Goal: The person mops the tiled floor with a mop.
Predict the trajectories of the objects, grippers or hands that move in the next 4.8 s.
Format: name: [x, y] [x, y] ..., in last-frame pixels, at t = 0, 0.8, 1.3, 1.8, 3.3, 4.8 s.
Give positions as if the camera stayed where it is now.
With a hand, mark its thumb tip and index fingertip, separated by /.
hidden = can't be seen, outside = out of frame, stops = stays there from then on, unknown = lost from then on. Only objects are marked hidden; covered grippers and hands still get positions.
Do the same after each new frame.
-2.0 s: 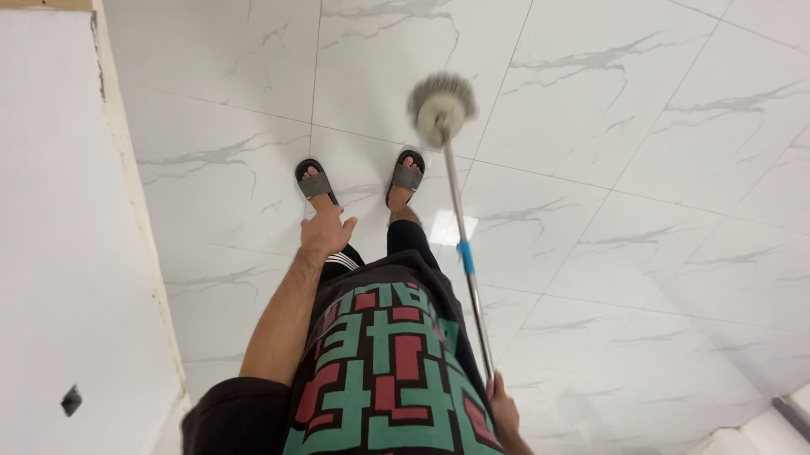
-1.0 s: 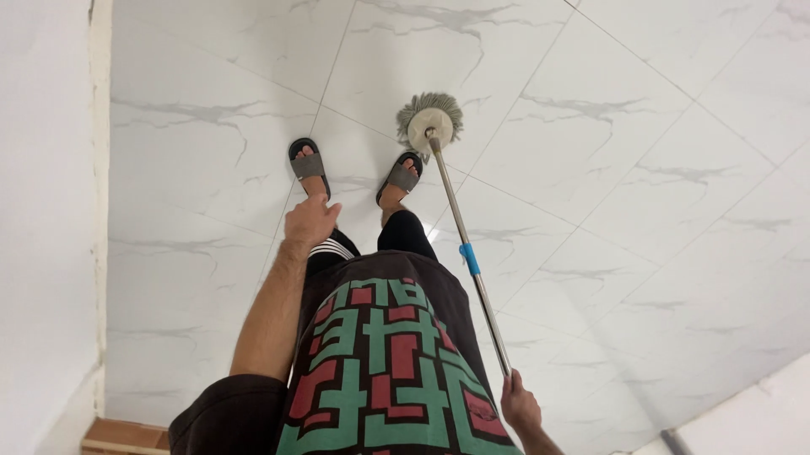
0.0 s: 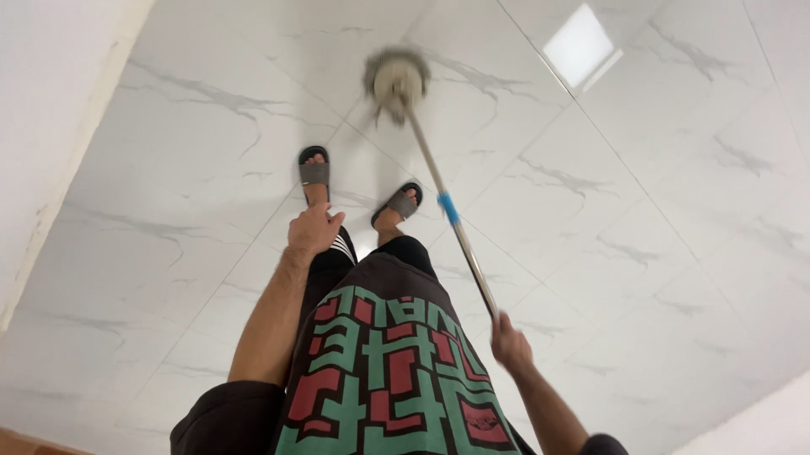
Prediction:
spin mop with metal handle: [448, 207] [472, 245] [297, 87] [383, 178] [510, 114] [563, 162]
left hand: [343, 217]/[329, 209] [324, 233]/[312, 228] [286, 248]/[274, 243] [272, 208]/[263, 197] [481, 184]/[489, 166] [571, 241]/[566, 233]
right hand: [494, 314]/[500, 307] [539, 343]/[548, 332] [397, 191]/[411, 191] [475, 273]/[490, 261] [565, 219]/[559, 228] [605, 260]/[612, 277]

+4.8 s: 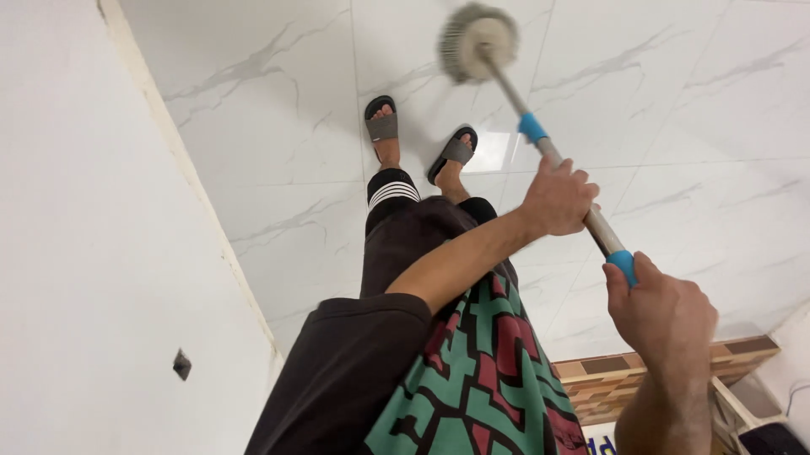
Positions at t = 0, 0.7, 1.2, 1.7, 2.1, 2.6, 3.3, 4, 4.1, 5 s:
spin mop with metal handle: [532, 128] [301, 92] [660, 116] [417, 122] [653, 155] [364, 146] [552, 174] [352, 152] [433, 159] [407, 166]
left hand: [585, 210]/[578, 199] [372, 151]/[362, 129] [683, 201]/[686, 180] [468, 175]/[459, 156] [686, 231]/[677, 217] [425, 194]/[421, 184] [580, 252]/[587, 234] [414, 193]/[403, 173] [498, 212]/[491, 188] [451, 199]/[446, 186]
right hand: [604, 266]/[627, 270] [421, 174]/[432, 170] [734, 249]/[747, 266] [523, 193]/[531, 194] [729, 277]/[745, 294] [466, 233]/[479, 233] [598, 300]/[615, 318] [458, 227]/[466, 218] [548, 254]/[554, 244] [507, 234]/[513, 231]

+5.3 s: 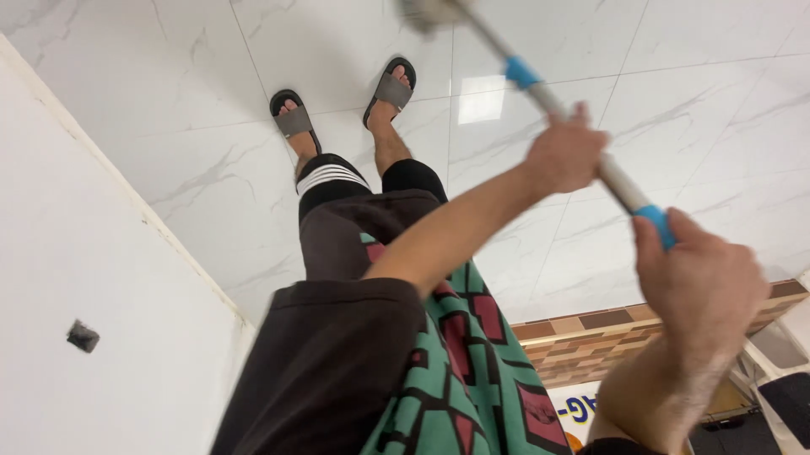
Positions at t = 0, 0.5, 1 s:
spin mop with metal handle: [520, 72] [300, 114] [249, 136]
left hand: [580, 169]/[581, 151] [399, 183]/[394, 166] [371, 195]/[362, 177]
right hand: [626, 220]/[650, 222] [404, 244]/[422, 230] [362, 244]/[387, 229]

